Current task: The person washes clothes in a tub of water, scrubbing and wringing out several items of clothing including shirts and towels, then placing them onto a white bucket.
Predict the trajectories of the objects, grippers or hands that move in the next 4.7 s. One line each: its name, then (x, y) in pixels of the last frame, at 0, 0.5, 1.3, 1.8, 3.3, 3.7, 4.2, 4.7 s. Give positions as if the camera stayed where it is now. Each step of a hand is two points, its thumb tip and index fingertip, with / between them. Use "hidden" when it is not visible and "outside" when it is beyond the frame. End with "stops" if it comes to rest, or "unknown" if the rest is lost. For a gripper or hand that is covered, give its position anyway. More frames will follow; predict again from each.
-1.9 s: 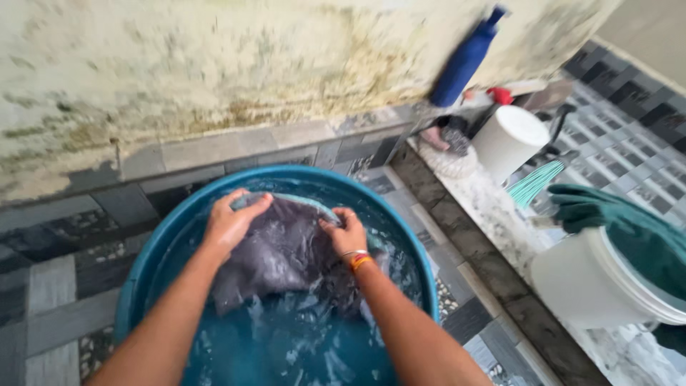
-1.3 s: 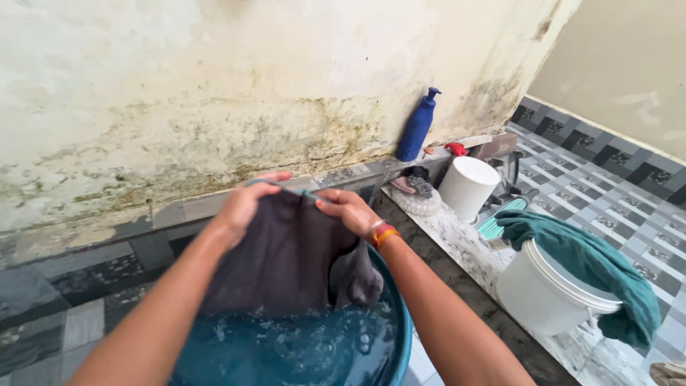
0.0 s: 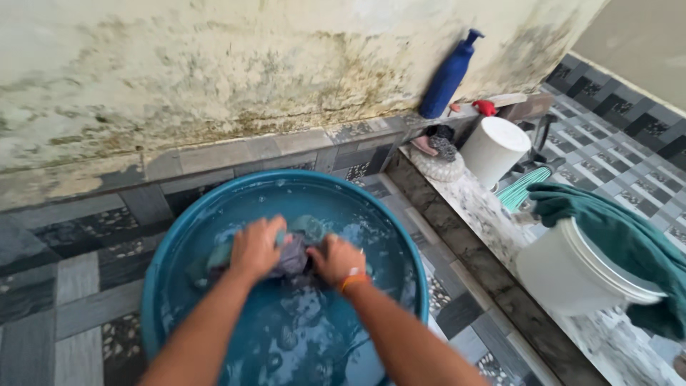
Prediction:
teal and dark grey garment: (287, 255) (288, 270) (301, 168) (316, 198) (300, 207) (293, 273) (289, 286) (286, 206)
left hand: (290, 242)/(281, 230) (281, 264)/(281, 253) (262, 39)/(273, 65) (321, 117)/(316, 116) (303, 153)/(296, 140) (293, 249)/(294, 232) (291, 259)/(287, 239) (295, 147)/(299, 115)
right hand: (308, 247)/(328, 244) (307, 276)/(316, 264) (337, 90)/(331, 100) (352, 157)/(353, 135) (312, 144)/(312, 136) (312, 252)/(319, 244) (309, 263)/(313, 248) (310, 143)/(300, 138)

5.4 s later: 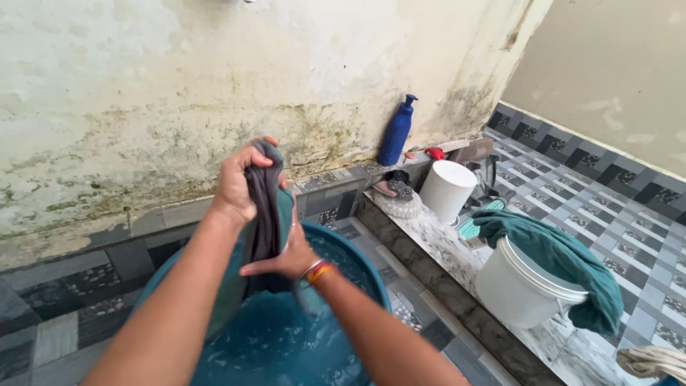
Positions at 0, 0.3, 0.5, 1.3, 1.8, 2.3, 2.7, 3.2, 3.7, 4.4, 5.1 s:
teal and dark grey garment: (266, 220) (268, 212) (255, 215) (270, 270) (265, 309) (268, 312) (280, 259) (287, 287) (274, 298) (263, 326) (271, 236)
left hand: (263, 160)/(273, 145) (241, 157)/(253, 141) (221, 156)/(231, 140) (269, 285)/(258, 222) (249, 317)/(255, 301) (258, 320)/(259, 302) (270, 257)/(269, 229) (275, 278)/(274, 215) (268, 291)/(270, 279) (259, 333)/(262, 322) (213, 213)/(241, 238)
right hand: (245, 273)/(287, 189) (251, 228)/(274, 209) (248, 240)/(271, 215) (265, 275)/(262, 236) (279, 323)/(272, 295) (285, 325)/(283, 299) (284, 253)/(284, 228) (274, 271)/(276, 233) (279, 308)/(278, 279) (266, 348)/(271, 331) (270, 216)/(271, 192)

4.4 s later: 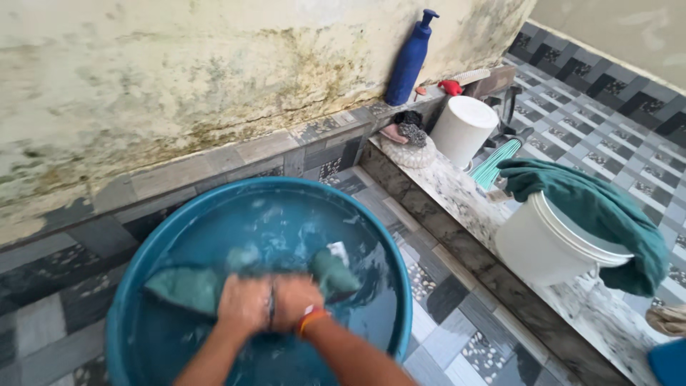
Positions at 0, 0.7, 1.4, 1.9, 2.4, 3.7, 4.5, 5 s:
teal and dark grey garment: (268, 287) (266, 200) (259, 192) (257, 183) (268, 167) (261, 175) (293, 156) (288, 174)
left hand: (264, 295)/(267, 284) (189, 176)/(232, 200) (211, 187)/(239, 201) (180, 170)/(232, 196) (236, 164)/(276, 182) (218, 168)/(260, 172) (290, 140)/(281, 102) (324, 232)/(324, 231)
right hand: (272, 310)/(277, 291) (260, 182)/(260, 146) (257, 192)/(265, 148) (255, 162)/(272, 138) (269, 121)/(275, 102) (269, 108)/(274, 105) (309, 135)/(291, 146) (272, 140)/(257, 153)

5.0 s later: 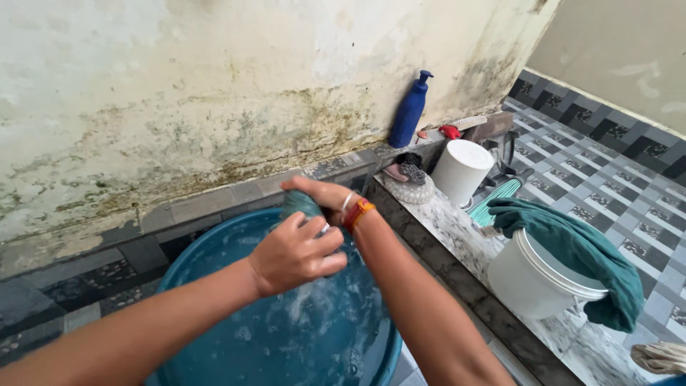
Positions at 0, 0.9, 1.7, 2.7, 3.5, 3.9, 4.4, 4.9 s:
teal and dark grey garment: (303, 210) (314, 188) (303, 208) (279, 178) (325, 195) (327, 229) (295, 226) (301, 219)
left hand: (330, 260)/(330, 259) (304, 189)/(292, 198) (284, 195)/(302, 226) (244, 161)/(257, 157) (337, 203)/(335, 177) (326, 244)/(345, 234) (323, 270)/(336, 268) (298, 262)/(319, 246)
right hand: (292, 181)/(279, 191) (349, 139)/(342, 149) (282, 163)/(298, 150) (320, 129)/(326, 136) (318, 169)/(304, 177) (291, 202)/(279, 203) (270, 198)/(259, 203) (290, 182)/(285, 183)

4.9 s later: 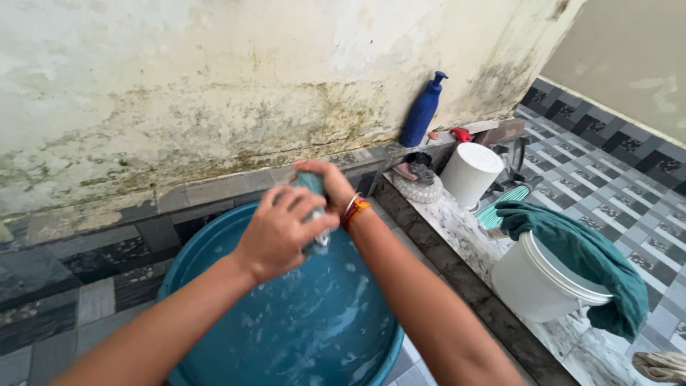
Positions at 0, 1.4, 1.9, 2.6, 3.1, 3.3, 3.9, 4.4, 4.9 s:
teal and dark grey garment: (312, 202) (300, 189) (305, 185) (315, 194) (338, 192) (328, 198) (331, 189) (323, 189) (303, 170)
left hand: (309, 240)/(330, 225) (344, 233)/(329, 225) (346, 232)/(330, 225) (283, 153)/(310, 177) (340, 237)/(349, 226) (341, 240)/(326, 213) (336, 227)/(315, 181) (303, 176)/(333, 182) (266, 151)/(290, 152)
right hand: (303, 166)/(297, 167) (288, 164)/(286, 175) (302, 159)/(293, 167) (363, 128)/(354, 134) (366, 120)/(356, 121) (354, 135)/(346, 142) (373, 140)/(368, 137) (355, 121)/(343, 128) (332, 132)/(343, 131)

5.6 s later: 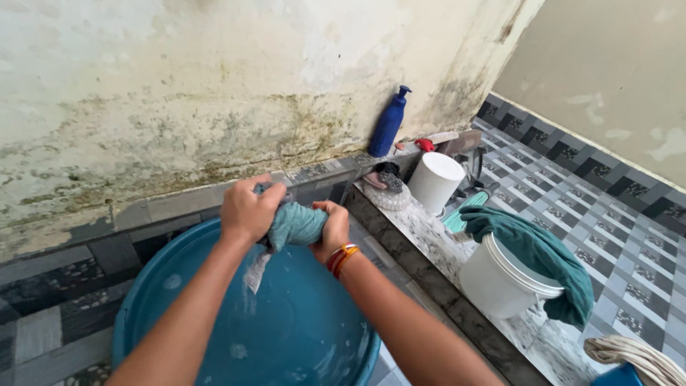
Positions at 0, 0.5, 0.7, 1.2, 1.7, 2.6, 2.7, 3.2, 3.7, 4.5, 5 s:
teal and dark grey garment: (290, 223) (290, 221) (291, 221) (267, 209) (283, 219) (361, 203) (373, 200) (466, 230) (551, 246) (508, 257) (509, 264)
left hand: (280, 187)/(271, 185) (277, 186)/(274, 197) (277, 185)/(275, 197) (238, 189)/(262, 195) (248, 200)/(272, 205) (332, 214)/(346, 171) (340, 203)/(368, 163) (426, 223)/(438, 193) (482, 223)/(500, 201) (451, 259)/(484, 226) (457, 243)/(493, 216)
right hand: (320, 202)/(313, 206) (311, 193)/(309, 201) (311, 194)/(310, 202) (312, 161)/(302, 154) (295, 184)/(297, 167) (381, 237)/(385, 181) (393, 230)/(408, 177) (506, 238)/(506, 218) (589, 300)/(607, 238) (530, 298)/(549, 266) (542, 318)/(564, 264)

